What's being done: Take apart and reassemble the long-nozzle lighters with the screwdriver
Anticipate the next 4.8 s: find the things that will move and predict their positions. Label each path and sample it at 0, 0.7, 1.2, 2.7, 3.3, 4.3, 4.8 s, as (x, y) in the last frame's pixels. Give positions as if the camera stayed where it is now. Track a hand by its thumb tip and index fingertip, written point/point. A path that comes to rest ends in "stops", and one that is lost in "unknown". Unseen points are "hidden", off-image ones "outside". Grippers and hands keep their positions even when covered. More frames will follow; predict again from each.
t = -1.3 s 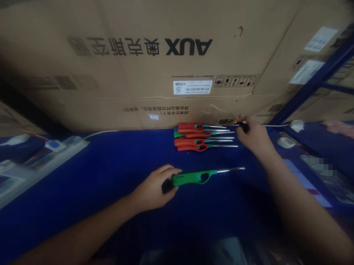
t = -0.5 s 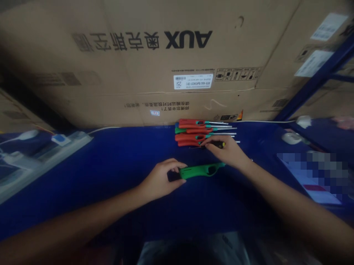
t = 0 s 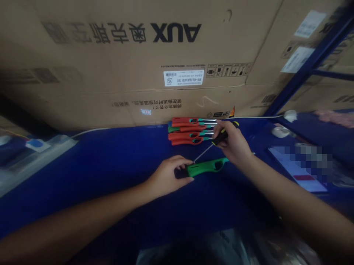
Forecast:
green long-nozzle lighter: (212, 166) (209, 164) (209, 165) (208, 165) (207, 165) (206, 167) (204, 167)
black and yellow screwdriver: (217, 141) (210, 145) (210, 145) (204, 139) (202, 143) (203, 146) (198, 150)
left hand: (194, 179)/(195, 163) (191, 166)/(192, 168) (192, 168)/(193, 170) (192, 178)/(194, 159) (192, 178)/(195, 162) stops
right hand: (216, 120)/(218, 135) (215, 118)/(213, 137) (213, 119)/(212, 138) (200, 151)/(203, 120) (200, 154)/(200, 129) (196, 157)/(197, 134) (195, 158)/(188, 137)

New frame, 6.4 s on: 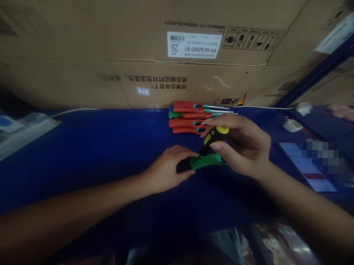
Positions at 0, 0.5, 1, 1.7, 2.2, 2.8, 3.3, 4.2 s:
black and yellow screwdriver: (212, 138) (219, 139) (210, 133) (208, 135) (219, 143) (215, 141) (210, 142) (211, 141)
right hand: (212, 143)/(206, 124) (211, 146)/(209, 123) (211, 145)/(202, 117) (214, 142)/(200, 120) (210, 149)/(205, 127) (210, 150)/(202, 130) (209, 148)/(202, 126) (212, 143)/(202, 121)

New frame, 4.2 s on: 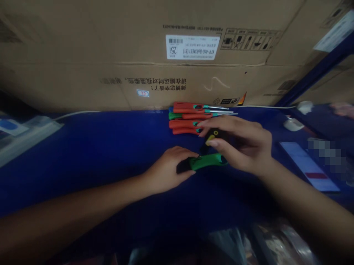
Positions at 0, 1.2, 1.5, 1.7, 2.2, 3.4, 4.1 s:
green long-nozzle lighter: (213, 159) (210, 162) (212, 159) (214, 171) (210, 166) (200, 132) (201, 106)
black and yellow screwdriver: (209, 141) (208, 146) (207, 139) (206, 150) (209, 148) (255, 114) (253, 121)
left hand: (195, 171)/(199, 158) (195, 171)/(199, 158) (195, 171)/(199, 159) (195, 171)/(200, 162) (195, 172)/(199, 162) (186, 140)/(189, 137) (192, 111)/(192, 105)
right hand: (211, 144)/(200, 122) (206, 157)/(199, 140) (209, 147)/(196, 121) (201, 161)/(195, 140) (203, 160)/(197, 133) (250, 120)/(248, 114) (210, 121)/(209, 108)

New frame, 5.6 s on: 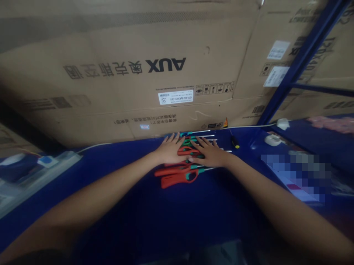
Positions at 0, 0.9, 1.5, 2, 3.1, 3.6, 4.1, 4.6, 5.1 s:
green long-nozzle lighter: (189, 140) (182, 145) stops
black and yellow screwdriver: (234, 140) (234, 140) (234, 140) (234, 140) (225, 135) (231, 141) stops
red long-nozzle lighter: (185, 177) (185, 177) (185, 177) (185, 177) (192, 189) (192, 182) stops
red long-nozzle lighter: (180, 169) (180, 169) (180, 169) (182, 184) (186, 176) (188, 171) stops
orange-red long-nozzle lighter: hidden (180, 155) (180, 156) (181, 157) (184, 154) (184, 154) (184, 153) (184, 149) (185, 149)
left hand: (191, 158)/(185, 137) (173, 160)/(174, 155) (165, 160)/(172, 156) (172, 175)/(177, 162) (180, 196)/(184, 172) (186, 187)/(187, 163) (171, 156)/(176, 154) (172, 152)/(177, 150) (178, 164)/(184, 161)
right hand: (189, 161)/(190, 141) (191, 160)/(192, 157) (193, 171)/(194, 160) (191, 175)/(193, 168) (221, 139)/(222, 132) (232, 146)/(234, 137) (229, 145)/(232, 137) stops

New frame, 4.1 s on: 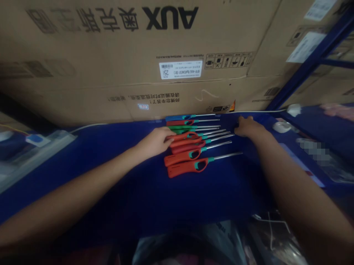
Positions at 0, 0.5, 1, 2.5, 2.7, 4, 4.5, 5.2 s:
green long-nozzle lighter: (186, 128) (186, 128) (186, 128) (186, 128) (186, 128) (184, 127) (186, 125) (186, 119)
red long-nozzle lighter: (189, 155) (189, 155) (189, 155) (196, 153) (197, 152) (185, 154) stops
left hand: (173, 139)/(178, 138) (173, 135)/(178, 133) (180, 147)/(186, 144) (199, 171)/(197, 148) (199, 170)/(197, 147) (171, 125)/(170, 126) (173, 127)/(172, 123) (165, 125)/(173, 121)

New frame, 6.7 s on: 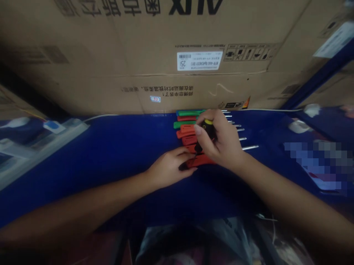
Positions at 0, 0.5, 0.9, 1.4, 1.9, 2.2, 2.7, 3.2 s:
black and yellow screwdriver: (206, 132) (200, 139) (196, 138) (196, 140) (198, 137) (198, 136) (200, 132) (203, 139)
right hand: (194, 129)/(194, 125) (190, 136)/(190, 130) (183, 140)/(186, 129) (193, 141)/(186, 133) (191, 140)/(190, 130) (191, 142)/(190, 131) (190, 138)/(188, 120) (194, 141)/(190, 133)

